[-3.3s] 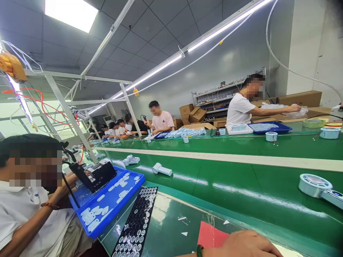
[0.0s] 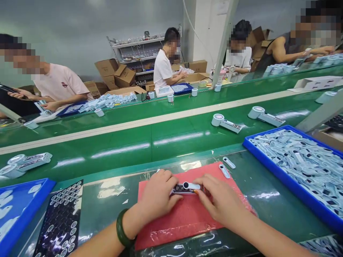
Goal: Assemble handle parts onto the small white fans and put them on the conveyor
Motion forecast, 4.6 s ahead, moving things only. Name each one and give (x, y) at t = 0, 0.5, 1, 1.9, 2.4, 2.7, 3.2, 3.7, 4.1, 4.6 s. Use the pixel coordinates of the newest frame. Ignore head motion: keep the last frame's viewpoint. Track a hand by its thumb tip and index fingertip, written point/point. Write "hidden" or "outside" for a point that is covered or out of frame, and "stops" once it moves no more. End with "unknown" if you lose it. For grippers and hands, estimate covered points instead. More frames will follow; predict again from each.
small white fan: (176, 189) (175, 188) (184, 198) (188, 194) (167, 135) (172, 134) stops
small white fan: hidden hidden hidden hidden hidden (46, 157) (94, 158) (133, 159) (189, 191) (180, 189)
pale blue handle cover: (191, 186) (186, 188) (189, 198) (185, 195) hidden hidden hidden hidden hidden hidden
pale blue handle cover: (225, 171) (225, 171) (225, 171) (225, 171) (207, 177) (207, 173) (206, 167) (206, 161) (210, 167) (195, 188)
left hand: (182, 197)/(180, 186) (181, 189)/(184, 189) (182, 202)/(187, 195) (174, 194)/(183, 191) (155, 133)/(164, 131) (86, 153)/(83, 146) unknown
right hand: (200, 189)/(193, 187) (190, 189)/(185, 189) (190, 202)/(181, 190) (218, 181)/(212, 176) (212, 177)/(207, 178) unknown

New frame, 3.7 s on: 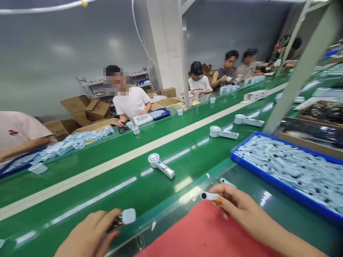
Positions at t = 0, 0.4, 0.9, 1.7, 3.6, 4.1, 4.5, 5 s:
small white fan: (118, 220) (205, 246) (194, 253) (201, 253) (157, 168) stops
small white fan: hidden (2, 251) (2, 251) (2, 251) (2, 251) (68, 253) (131, 255) outside
pale blue handle cover: (211, 196) (223, 209) (216, 250) (214, 252) hidden hidden hidden hidden
pale blue handle cover: (227, 183) (227, 183) (227, 183) (227, 183) hidden (212, 218) (215, 219) (234, 223)
left hand: (117, 231)/(121, 215) outside/(207, 234) outside/(208, 241) (205, 251)/(212, 248) (96, 194)/(105, 176) unknown
right hand: (218, 199)/(211, 197) (233, 209)/(222, 206) (226, 248)/(218, 252) (219, 249)/(215, 252) unknown

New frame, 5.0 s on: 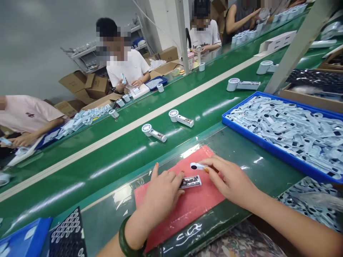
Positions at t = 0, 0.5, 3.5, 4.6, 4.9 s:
small white fan: (185, 183) (164, 192) (172, 119) stops
pale blue handle cover: (198, 166) (175, 187) hidden hidden hidden
pale blue handle cover: hidden hidden (266, 126) (240, 135) (235, 137)
left hand: (179, 189)/(184, 175) (175, 190)/(179, 184) (245, 147)/(238, 136) unknown
right hand: (208, 168)/(199, 166) (185, 182)/(183, 187) (271, 127)/(261, 122) (313, 20)/(310, 26) (332, 12)/(329, 19)

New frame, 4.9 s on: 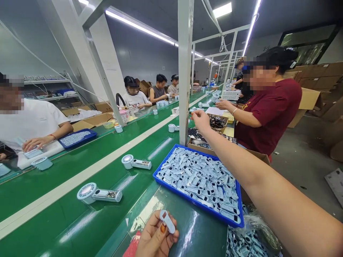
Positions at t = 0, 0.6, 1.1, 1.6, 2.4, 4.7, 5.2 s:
pale blue handle cover: (167, 221) (170, 225) (171, 225) (172, 223) (178, 232) hidden hidden
left hand: (168, 223)/(167, 216) (169, 226)/(171, 220) (171, 225)/(173, 217) (173, 224)/(174, 218) (179, 235)/(177, 225) unknown
right hand: (191, 111)/(192, 114) (176, 209)/(176, 215) (174, 212)/(175, 218) (175, 211)/(177, 216) (184, 223)/(189, 223) unknown

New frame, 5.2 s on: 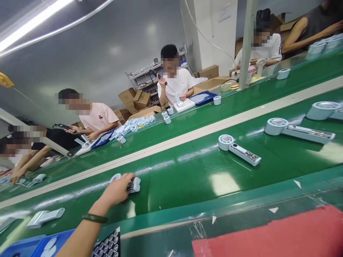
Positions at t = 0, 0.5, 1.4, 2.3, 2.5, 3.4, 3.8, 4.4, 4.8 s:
small white fan: (130, 184) (294, 254) hidden hidden hidden (277, 155) stops
small white fan: hidden (160, 172) (160, 172) (160, 172) (160, 172) (174, 171) (180, 171) (281, 255) outside
left hand: (122, 192)/(135, 179) (233, 232)/(251, 209) outside outside outside unknown

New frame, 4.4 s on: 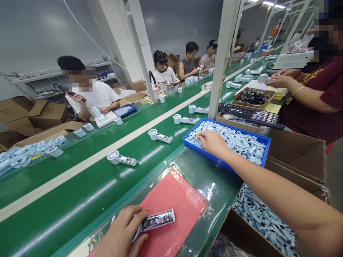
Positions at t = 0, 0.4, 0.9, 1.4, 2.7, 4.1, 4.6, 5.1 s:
small white fan: (152, 222) (154, 224) (146, 232) (153, 241) (157, 241) (110, 173) (118, 170) (118, 170)
pale blue handle cover: hidden (168, 190) (150, 225) (154, 241) (160, 238) hidden hidden hidden
left hand: (142, 231)/(149, 215) (146, 234)/(149, 216) (146, 230)/(149, 226) (148, 248)/(151, 240) (154, 252)/(156, 235) (96, 181)/(110, 168) outside (6, 256)/(4, 252)
right hand: (199, 138)/(197, 139) (170, 191)/(169, 188) (156, 226)/(148, 228) (160, 237)/(150, 234) (163, 248)/(153, 232) (198, 144)/(198, 143) unknown

